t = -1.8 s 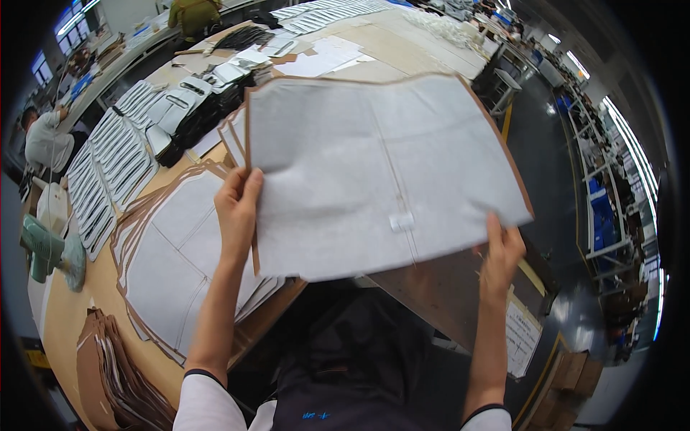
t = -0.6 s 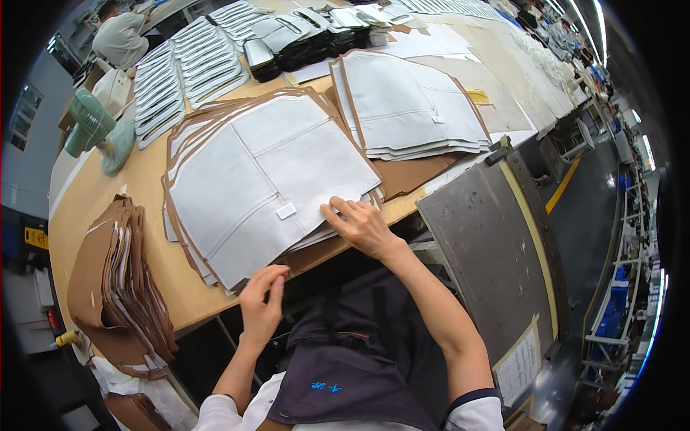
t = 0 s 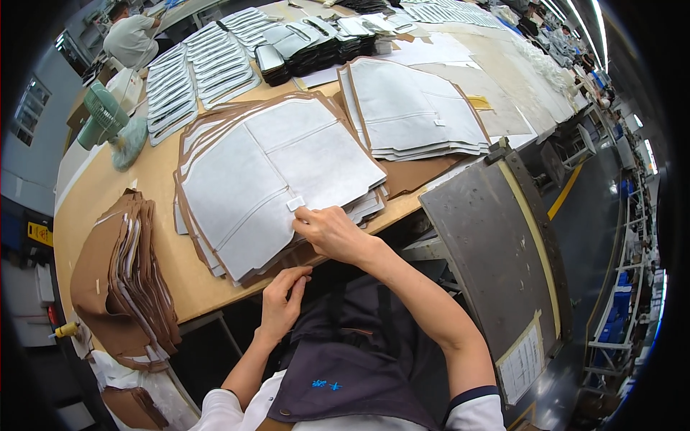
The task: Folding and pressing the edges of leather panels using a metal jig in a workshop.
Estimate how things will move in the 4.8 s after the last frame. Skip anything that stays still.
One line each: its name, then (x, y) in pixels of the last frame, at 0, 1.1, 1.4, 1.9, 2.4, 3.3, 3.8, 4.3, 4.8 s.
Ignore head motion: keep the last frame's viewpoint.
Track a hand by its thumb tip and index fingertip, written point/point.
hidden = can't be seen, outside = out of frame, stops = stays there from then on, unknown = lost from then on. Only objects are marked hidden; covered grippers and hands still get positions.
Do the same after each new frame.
white-lined leather panel with brown edges: (277, 178) (543, 295) (529, 306) (521, 303) (526, 297) (533, 295) stops
left hand: (303, 278)/(309, 268) (493, 225)/(492, 213) (498, 217)/(513, 194) (510, 265)/(526, 246) (517, 258)/(530, 240) (529, 261)/(538, 241) (526, 252)/(538, 239) (526, 247)/(535, 237) (528, 255)/(537, 238)
right hand: (312, 236)/(304, 227) (534, 342)/(535, 341) (533, 309)/(539, 307) (508, 273)/(525, 255) (516, 267)/(530, 252) (528, 283)/(541, 276) (530, 284)/(545, 281) stops

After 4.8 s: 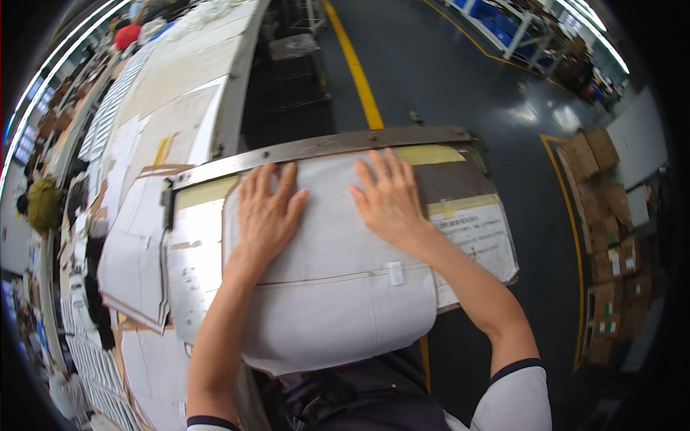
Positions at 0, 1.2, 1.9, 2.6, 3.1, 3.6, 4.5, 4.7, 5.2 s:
white-lined leather panel with brown edges: (329, 262) (328, 254) (328, 253) (328, 257) (327, 278) (324, 289) (333, 285) stops
left hand: (303, 193)/(289, 167) (303, 212)/(283, 180) (299, 220)/(282, 185) (298, 218)/(282, 184) (295, 239)/(283, 208) (313, 248)/(317, 216) (300, 253)/(327, 219) (313, 255)/(334, 220) (312, 260)/(320, 227)
right hand: (354, 192)/(360, 161) (351, 205)/(369, 166) (356, 208)/(373, 173) (359, 201)/(373, 170) (372, 232)/(382, 205) (351, 231)/(340, 216) (377, 242)/(363, 222) (384, 244)/(371, 223) (380, 244)/(371, 223)

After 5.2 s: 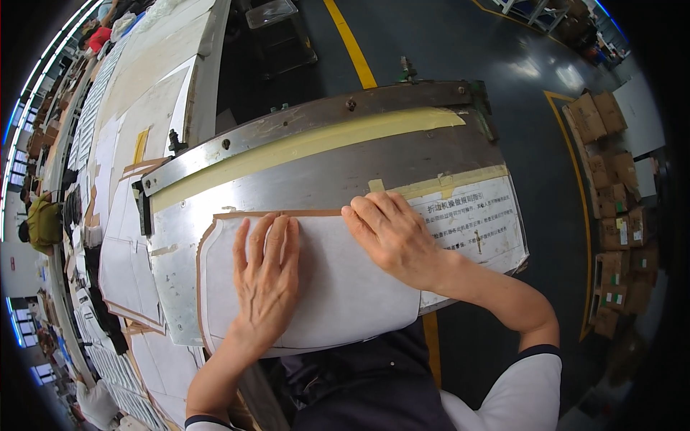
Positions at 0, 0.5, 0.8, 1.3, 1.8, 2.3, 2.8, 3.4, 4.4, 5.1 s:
white-lined leather panel with brown edges: (313, 286) (300, 288) (297, 291) (287, 314) (276, 313) (272, 313) (277, 313) (276, 310) (281, 312) (292, 310)
left hand: (288, 255)/(291, 218) (268, 268)/(266, 239) (260, 268)/(245, 235) (253, 289)/(233, 259) (251, 289)/(226, 257) (248, 288)/(225, 259) (243, 287)/(224, 255) (224, 281)/(217, 240) (244, 276)/(243, 240) (245, 276)/(253, 239)
right hand: (363, 231)/(349, 209) (385, 237)/(371, 216) (299, 229)/(289, 207) (283, 254)/(261, 239) (259, 255)/(239, 240) (246, 261)/(225, 245) (244, 265)/(221, 246) (262, 246)/(250, 242) (271, 245)/(265, 242) (290, 251)/(278, 242)

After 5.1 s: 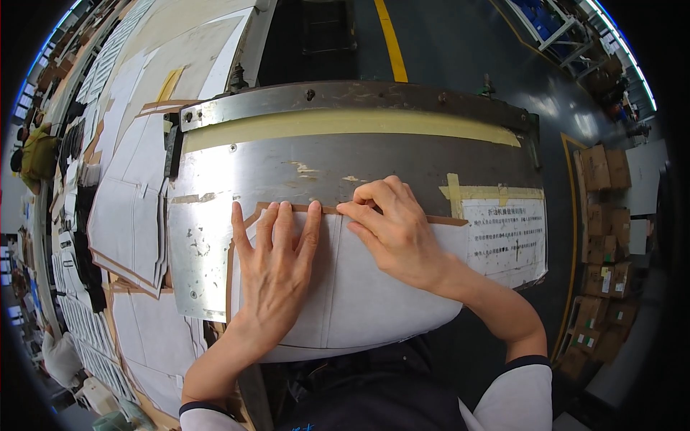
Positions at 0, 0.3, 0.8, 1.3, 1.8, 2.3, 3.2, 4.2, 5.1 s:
white-lined leather panel with brown edges: (345, 289) (344, 289) (344, 290) (343, 292) (335, 283) (298, 306) (351, 215) (370, 230) (378, 233)
left hand: (290, 245)/(316, 204) (286, 245)/(325, 204) (290, 252)/(321, 207) (281, 241)/(314, 197) (205, 306)/(185, 296) (173, 320)/(165, 309) (328, 152)/(311, 105) (342, 154)/(330, 115) (326, 150)/(314, 114)
right hand: (353, 225)/(346, 213) (351, 225)/(345, 213) (357, 224)/(345, 210) (351, 226)/(341, 203) (333, 232)/(348, 191) (331, 263)/(343, 236) (415, 277)/(409, 259) (375, 163)/(373, 124) (389, 156)/(402, 124)

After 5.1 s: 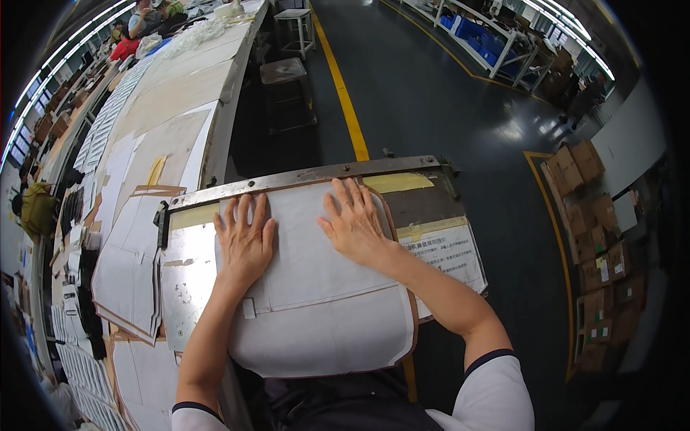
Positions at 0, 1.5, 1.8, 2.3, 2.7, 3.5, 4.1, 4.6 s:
white-lined leather panel with brown edges: (319, 282) (310, 281) (308, 281) (309, 281) (310, 282) (303, 280) stops
left hand: (270, 223)/(260, 197) (265, 218)/(255, 197) (267, 220)/(255, 196) (274, 220)/(257, 197) (272, 220)/(257, 196) (275, 226)/(255, 203) stops
right hand: (319, 221)/(326, 193) (326, 215)/(331, 189) (328, 218)/(332, 189) (321, 222)/(327, 190) (318, 223)/(326, 188) (326, 225)/(335, 193) (328, 240)/(338, 204) (330, 234)/(336, 200)

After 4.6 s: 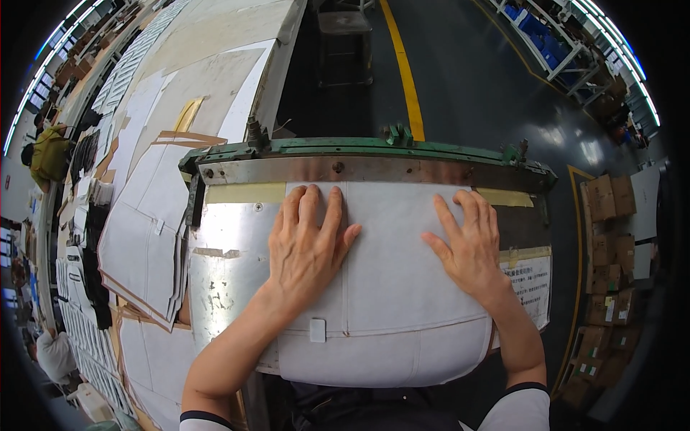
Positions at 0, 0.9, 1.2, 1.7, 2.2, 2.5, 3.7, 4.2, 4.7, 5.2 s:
white-lined leather panel with brown edges: (383, 291) (387, 303) (388, 337) (376, 337) (378, 332) (389, 334) (383, 334) (389, 330) (383, 329) (384, 320)
left hand: (351, 228)/(336, 191) (344, 236)/(333, 204) (343, 311)/(336, 282) (319, 310)/(308, 275) (318, 314)/(309, 273) (332, 305)/(347, 268) (292, 276)/(305, 254) (291, 295)/(292, 270) (285, 294)/(300, 277) (281, 297)/(302, 281)
right hand: (422, 240)/(439, 202) (425, 244)/(441, 215) (423, 305)/(433, 280) (333, 265)/(324, 258) (391, 274)/(383, 259) (395, 281)/(385, 261) (390, 342)/(388, 309) (419, 308)/(399, 290) (354, 297)/(345, 280) (350, 301)/(341, 278)

